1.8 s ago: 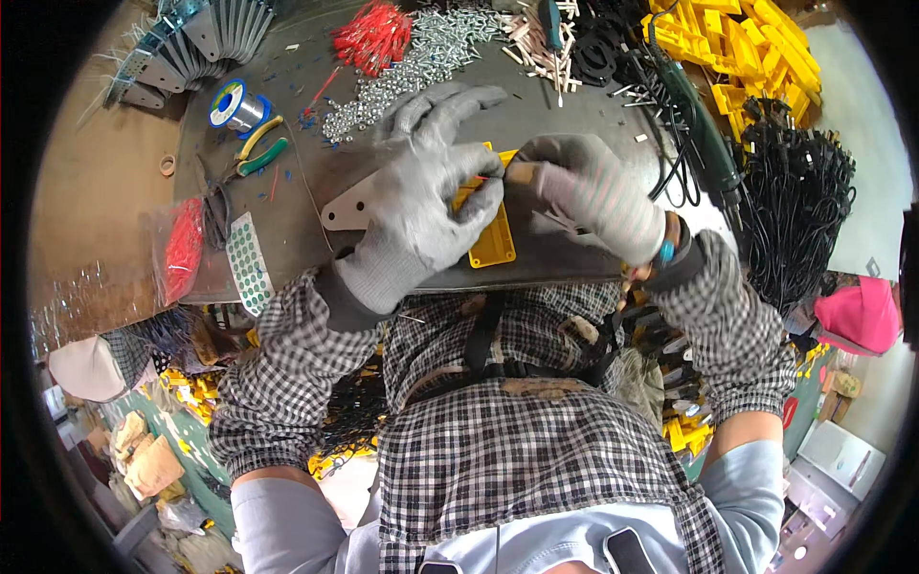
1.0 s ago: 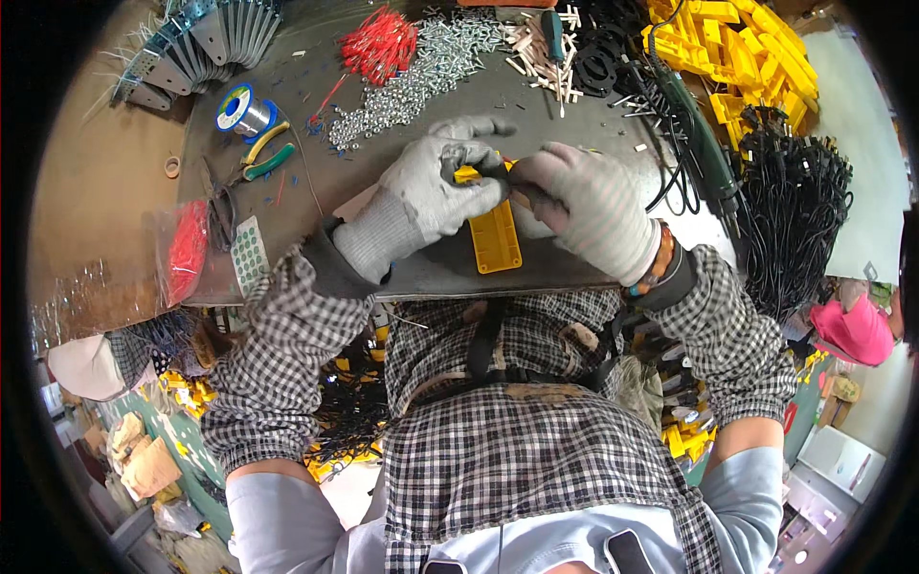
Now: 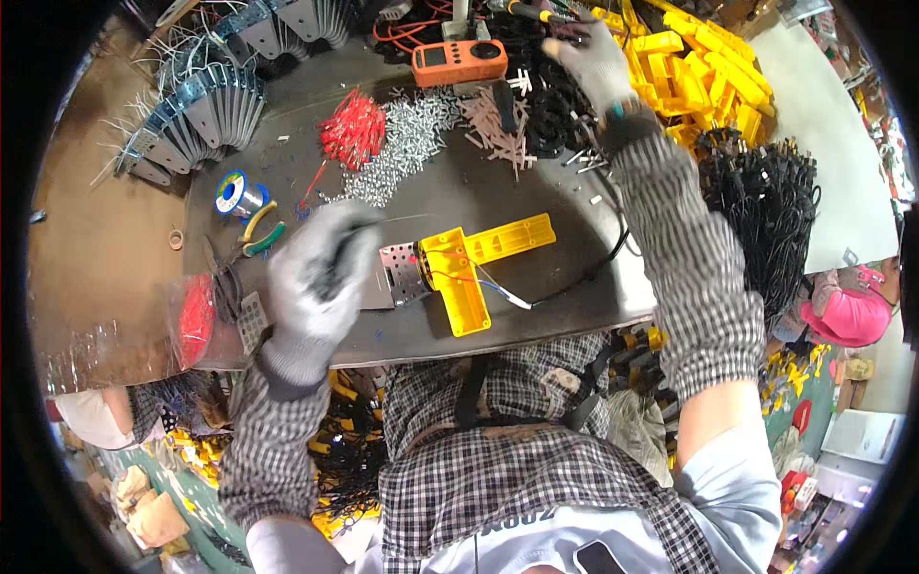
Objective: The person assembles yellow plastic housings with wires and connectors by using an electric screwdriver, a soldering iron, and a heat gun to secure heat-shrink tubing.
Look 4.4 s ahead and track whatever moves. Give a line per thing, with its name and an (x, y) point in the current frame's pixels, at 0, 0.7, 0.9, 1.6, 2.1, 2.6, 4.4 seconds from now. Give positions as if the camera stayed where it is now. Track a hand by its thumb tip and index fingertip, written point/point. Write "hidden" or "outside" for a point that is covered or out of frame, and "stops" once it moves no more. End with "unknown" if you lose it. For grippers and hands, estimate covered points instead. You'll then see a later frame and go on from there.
yellow housing with perforated metal plate: (448, 267) (448, 267) (448, 267) (448, 267) (448, 267) (448, 267) (428, 279)
soldering iron with black and yellow handle: (553, 19) (559, 180) (547, 182) (552, 179) (558, 180) (542, 194) (534, 28)
thin solder wire strand: (395, 218) (306, 217) (304, 220) (301, 216) hidden hidden (295, 291)
left hand: (364, 236)/(371, 216) (434, 255)/(436, 238) (434, 250)/(436, 235) (450, 245)/(453, 233) (447, 283)/(449, 269) (453, 287)/(446, 275) (439, 303)/(438, 276)
right hand: (551, 36)/(561, 35) (599, 124)/(586, 142) (584, 126)/(570, 145) (595, 122)/(581, 136) (594, 123)/(578, 140) (570, 127)/(560, 143) (522, 242)/(531, 218)

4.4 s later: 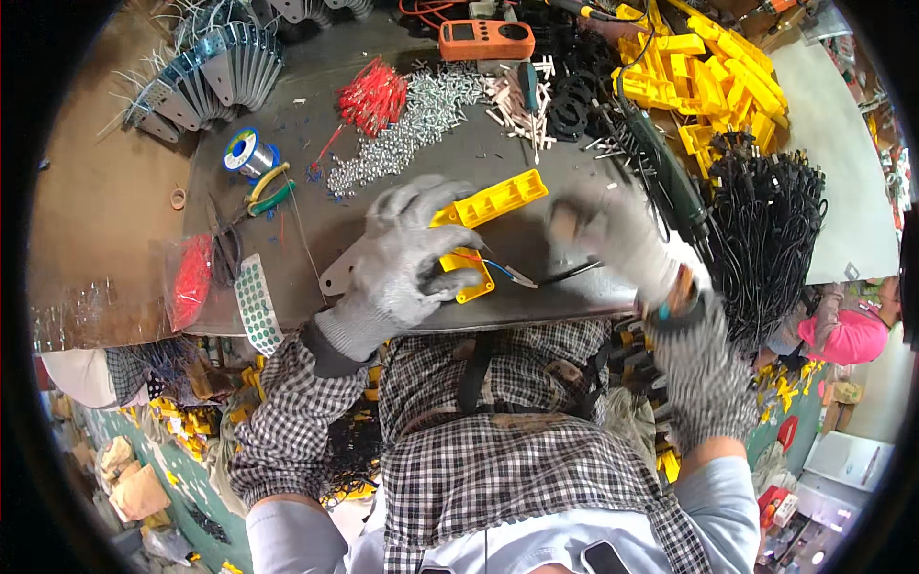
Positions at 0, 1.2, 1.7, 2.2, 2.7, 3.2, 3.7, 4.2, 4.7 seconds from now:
yellow housing with perforated metal plate: (452, 244) (489, 258) (499, 264) (496, 268) (493, 272) (514, 294) (481, 252) stops
black power cord: (582, 270) (630, 232) (642, 233) (642, 233) (642, 233) (642, 233) (606, 269) (598, 235) (576, 238)
left hand: (460, 272)/(463, 242) (473, 254)/(481, 243) (485, 240)/(495, 224) (488, 232)/(496, 207) (471, 243)/(472, 223) (569, 221)/(578, 183) (466, 261)/(476, 235) (464, 255)/(498, 229) (478, 276)/(496, 261)
right hand: (551, 220)/(561, 197) (551, 284)/(544, 268) (544, 50)/(549, 46) (581, 139)/(543, 159) (553, 164)/(506, 168) (475, 215)/(459, 184) (604, 243)/(604, 219) (597, 233)/(589, 216) (593, 239)/(585, 227)

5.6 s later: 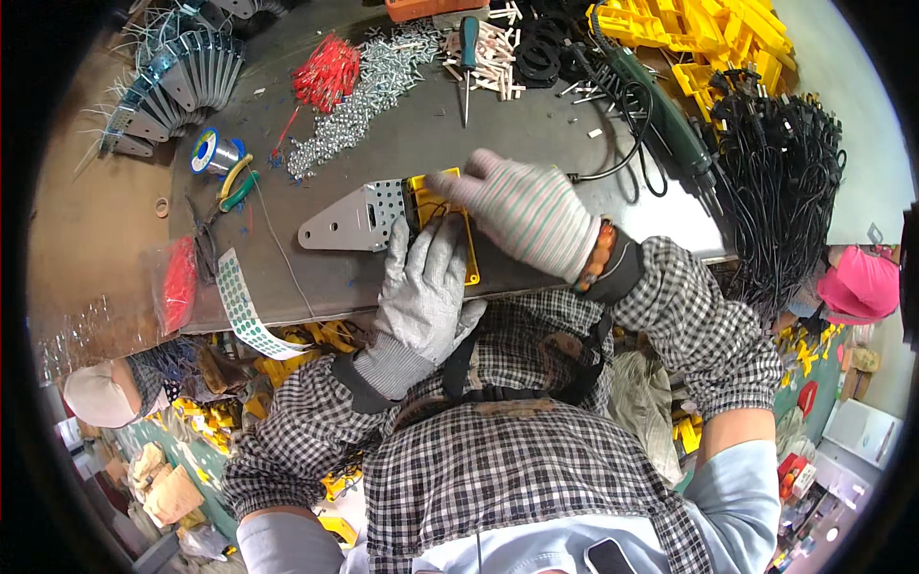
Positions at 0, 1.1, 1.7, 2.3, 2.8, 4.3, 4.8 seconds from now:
yellow housing with perforated metal plate: (438, 210) (431, 230) (443, 207) (439, 209) (434, 218) (417, 223) (417, 223)
yellow housing cover: hidden outside (665, 136) (461, 204) (458, 211) (438, 218) (438, 218)
left hand: (476, 305)/(454, 241) (460, 301)/(449, 255) (490, 306)/(464, 236) (481, 294)/(481, 217) (483, 297)/(485, 220) (394, 215)/(399, 189) (447, 301)/(438, 287)
right hand: (473, 203)/(458, 177) (634, 9)/(629, 5) (611, 145)/(603, 106) (503, 198)/(473, 147) (484, 102)/(485, 87) (480, 223)/(474, 218) (477, 230)/(476, 207)

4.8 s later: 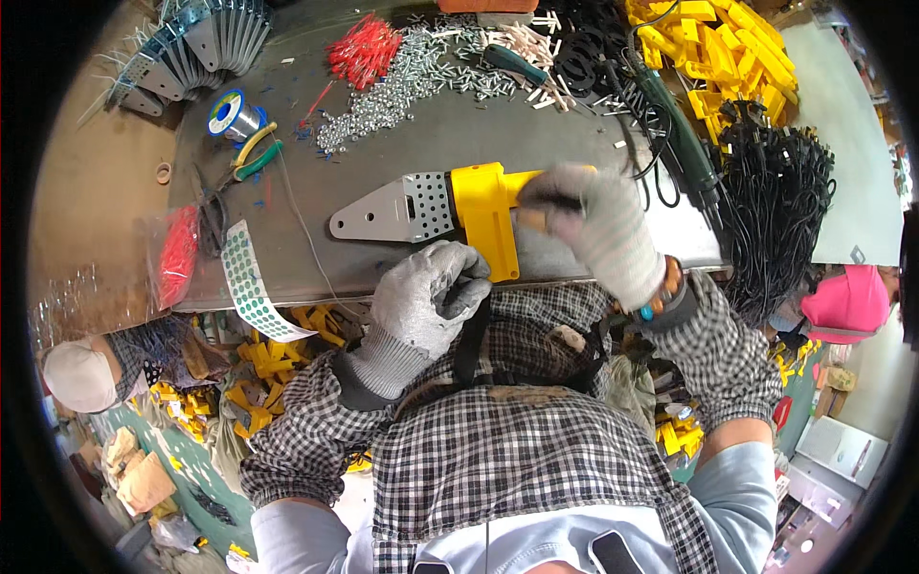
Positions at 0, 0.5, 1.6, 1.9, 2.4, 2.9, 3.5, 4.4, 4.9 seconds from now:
left hand: (481, 286)/(474, 272) (491, 282)/(478, 263) (399, 93)/(400, 94) (534, 139)/(551, 129) (578, 158)/(575, 156) (580, 182)/(564, 172) (579, 88)/(568, 79) (489, 124)/(516, 126) (501, 152)/(524, 152)
right hand: (524, 219)/(524, 198) (488, 176)/(492, 156) (596, 204)/(599, 194) (581, 192)/(596, 183) (574, 189)/(599, 186) (634, 139)/(627, 129) (604, 208)/(610, 186) (541, 180)/(540, 171) (537, 205)/(537, 175)

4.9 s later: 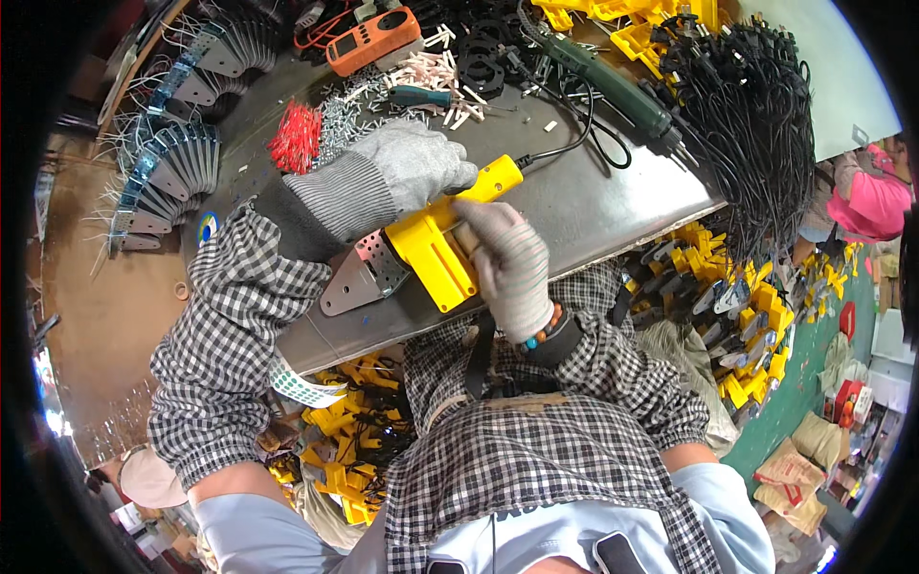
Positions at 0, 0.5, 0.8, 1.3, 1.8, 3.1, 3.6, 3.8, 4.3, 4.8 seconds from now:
yellow housing with perforated metal plate: (406, 250) (400, 256) (417, 258) (421, 262) (398, 265) (401, 262) (397, 254) (386, 263) (406, 239) (412, 235)
yellow housing cover: (427, 241) (420, 248) (437, 251) (440, 253) (432, 293) (448, 310) (442, 300) (435, 301) (460, 278) (474, 276)
dark green electric screwdriver: (620, 93) (620, 93) (620, 93) (622, 85) (612, 34) (513, 115) (564, 124) (509, 164) (424, 292) (365, 379)
left hand: (431, 192)/(454, 182) (418, 202)/(420, 193) (442, 235)/(455, 190) (458, 234)/(456, 223) (480, 229)/(469, 191) (486, 232)/(470, 211) (473, 244)/(462, 208) (459, 231)/(441, 187) (468, 220)/(464, 200) (462, 205)/(456, 209)
right hand: (477, 230)/(463, 204) (470, 246)/(464, 208) (457, 216)/(465, 210) (603, 92)/(613, 67) (528, 56)/(542, 9) (491, 171)/(455, 114) (511, 141)/(493, 109) (580, 282)/(474, 163) (427, 368)/(408, 298) (395, 424)/(349, 349)

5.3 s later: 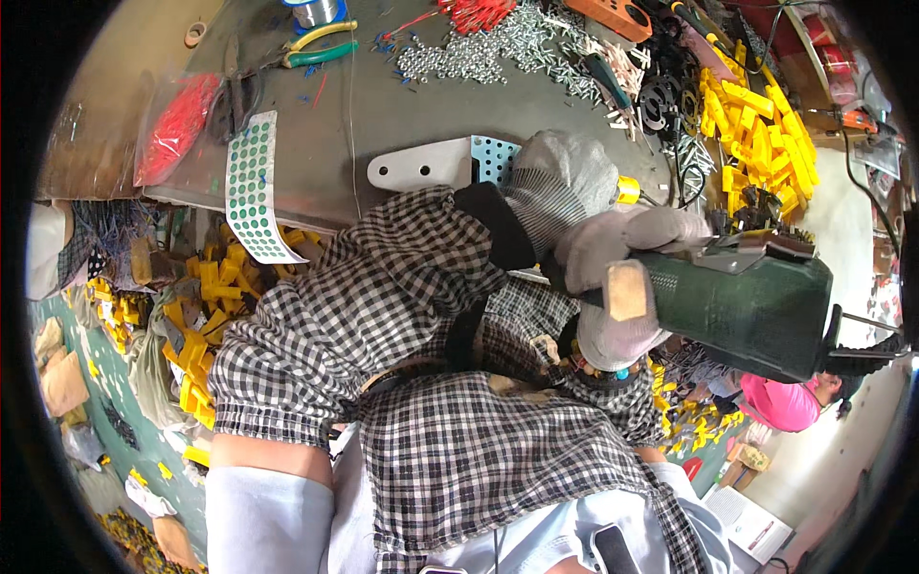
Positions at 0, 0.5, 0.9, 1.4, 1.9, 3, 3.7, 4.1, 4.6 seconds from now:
yellow housing with perforated metal plate: (533, 172) (547, 217) (549, 228) (545, 203) (531, 207) stops
yellow housing cover: (626, 189) (561, 210) (561, 220) (565, 206) (552, 208) stops
dark green electric screwdriver: (704, 294) (751, 115) (748, 183) (745, 198) (699, 195) (691, 191) (691, 194) (692, 198) (694, 202)
left hand: (596, 195)/(579, 188) (610, 278)/(619, 249) (598, 286)/(601, 254) (506, 219)/(521, 159) (485, 223)/(519, 154) (492, 154)/(495, 144) (500, 183)/(499, 169) (502, 181)/(503, 170) (525, 209)/(509, 171)
right hand: (594, 314)/(596, 291) (735, 151)/(698, 73) (718, 141)/(698, 138) (795, 182)/(781, 164) (735, 174)/(722, 171) (725, 169)/(709, 165) (728, 174)/(713, 171) (729, 180)/(711, 179) (728, 181)/(713, 183)

